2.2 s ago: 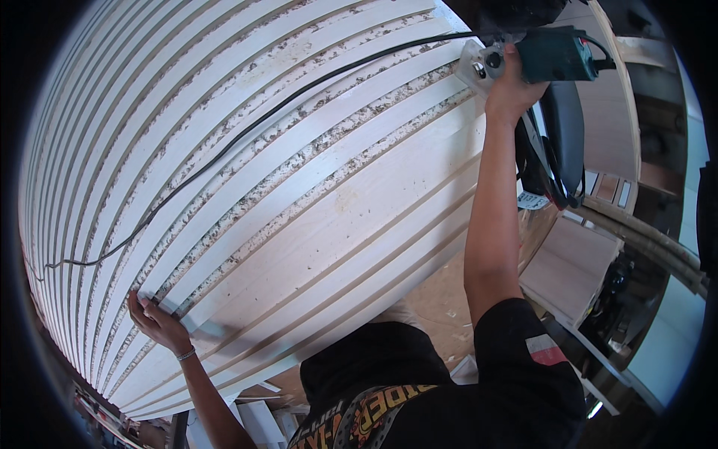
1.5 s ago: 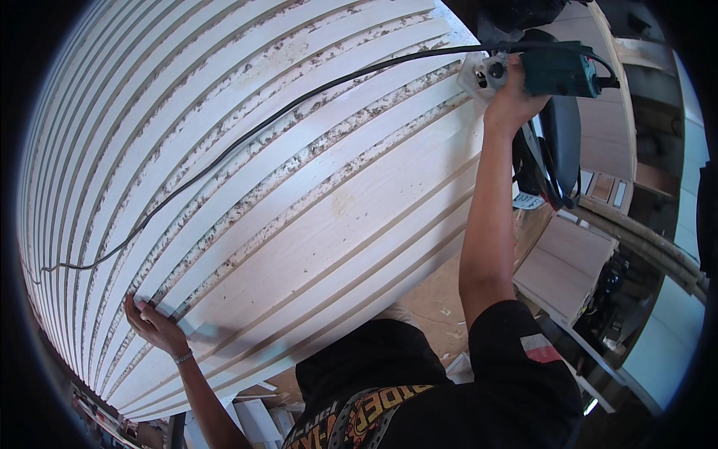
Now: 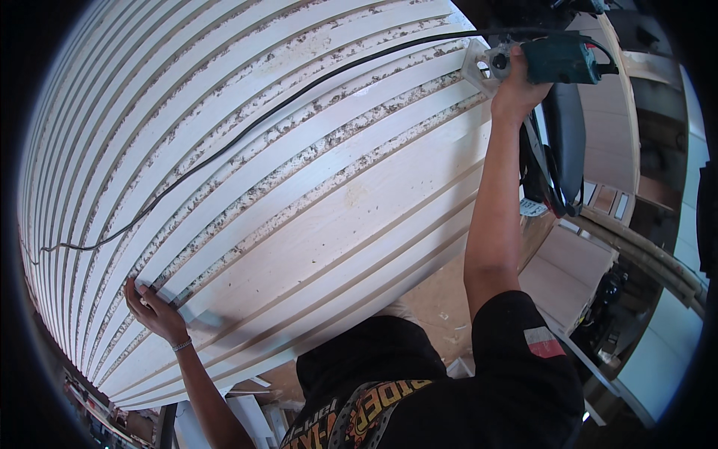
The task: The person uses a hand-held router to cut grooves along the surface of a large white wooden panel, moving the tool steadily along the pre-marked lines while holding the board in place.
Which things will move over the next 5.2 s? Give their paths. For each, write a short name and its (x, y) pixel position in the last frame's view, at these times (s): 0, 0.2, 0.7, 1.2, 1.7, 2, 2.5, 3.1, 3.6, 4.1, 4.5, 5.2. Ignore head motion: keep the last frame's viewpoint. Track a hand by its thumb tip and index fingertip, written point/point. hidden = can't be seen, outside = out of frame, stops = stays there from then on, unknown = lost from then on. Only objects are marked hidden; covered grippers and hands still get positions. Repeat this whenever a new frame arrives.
teal hand-held router: (543, 61) (543, 62) (547, 75) (550, 79) (535, 82) (488, 99) (277, 179) (112, 303) (89, 333) (86, 359) (83, 364) (82, 377)
black power cord: (247, 130) (255, 129) (298, 158) (324, 172) (288, 138) (276, 123) (235, 122) (120, 185) (140, 196) (97, 259) (91, 292) (83, 324)
left hand: (139, 287)/(129, 278) (142, 286)/(128, 278) (153, 279)/(133, 276) (151, 282)/(131, 280) (152, 277)/(132, 274) (167, 280)/(163, 279) (175, 279)/(172, 277) (169, 362)/(161, 371) (175, 369)/(159, 369) (188, 408)/(179, 405) (262, 423)/(270, 423) (194, 427)/(198, 424)
right hand: (512, 46)/(537, 49) (510, 49)/(533, 50) (522, 61)/(530, 59) (522, 70)/(541, 62) (498, 77)/(522, 59) (435, 103)/(470, 64) (247, 208)/(241, 164) (129, 315)/(114, 295) (102, 340)/(90, 326) (96, 364)/(88, 355) (91, 368)/(85, 360) (88, 379)/(84, 374)

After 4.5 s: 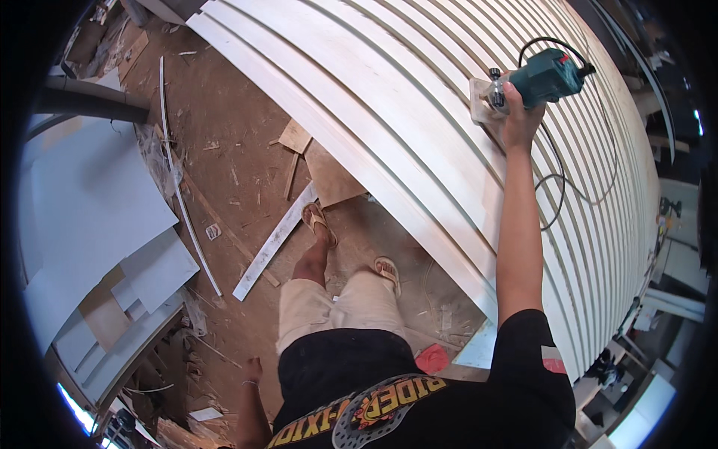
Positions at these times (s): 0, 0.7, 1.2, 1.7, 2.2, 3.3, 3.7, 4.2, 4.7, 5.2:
teal hand-held router: (535, 82) outside outside outside outside outside outside outside outside outside
black power cord: (561, 180) outside outside outside outside hidden hidden hidden hidden outside
left hand: (257, 350)/(254, 353) (150, 207)/(157, 212) (142, 154)/(147, 162) (151, 74)/(155, 80) outside unknown
right hand: (510, 85)/(518, 74) outside outside outside outside outside outside outside outside outside

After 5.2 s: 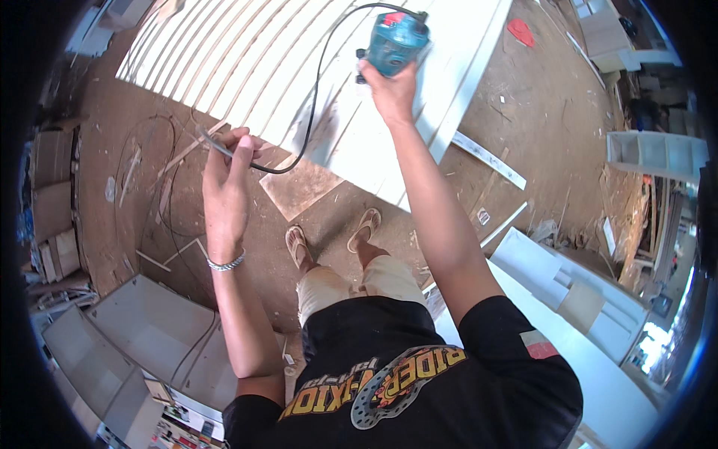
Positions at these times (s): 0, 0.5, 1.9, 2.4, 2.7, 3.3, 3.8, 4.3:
teal hand-held router: (394, 47) (418, 0) outside outside outside outside outside outside
black power cord: (307, 137) (367, 83) hidden outside outside outside outside outside
left hand: (246, 136)/(246, 132) (352, 121)/(311, 82) unknown
right hand: (361, 62)/(389, 48) (400, 11)/(419, 0) outside outside outside outside outside outside

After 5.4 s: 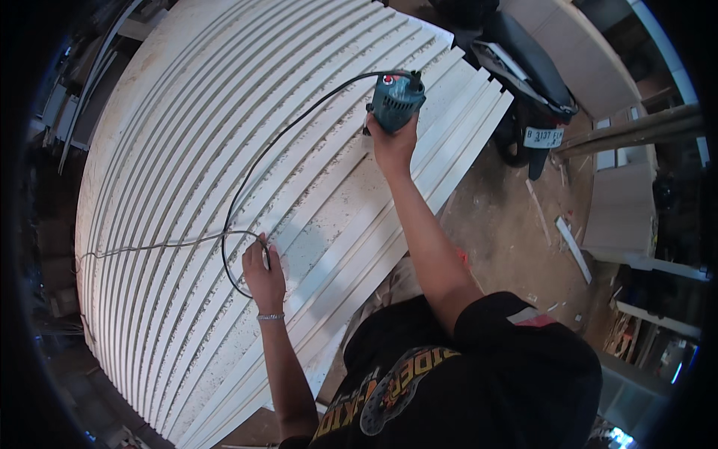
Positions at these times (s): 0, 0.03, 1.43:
teal hand-held router: (395, 103) (397, 100) (484, 30)
black power cord: (226, 230) (227, 224) (296, 162)
left hand: (271, 248)/(262, 235) (275, 244)/(266, 231) (326, 174)/(319, 168)
right hand: (370, 117)/(399, 101) (373, 113)/(401, 98) (462, 34)/(480, 29)

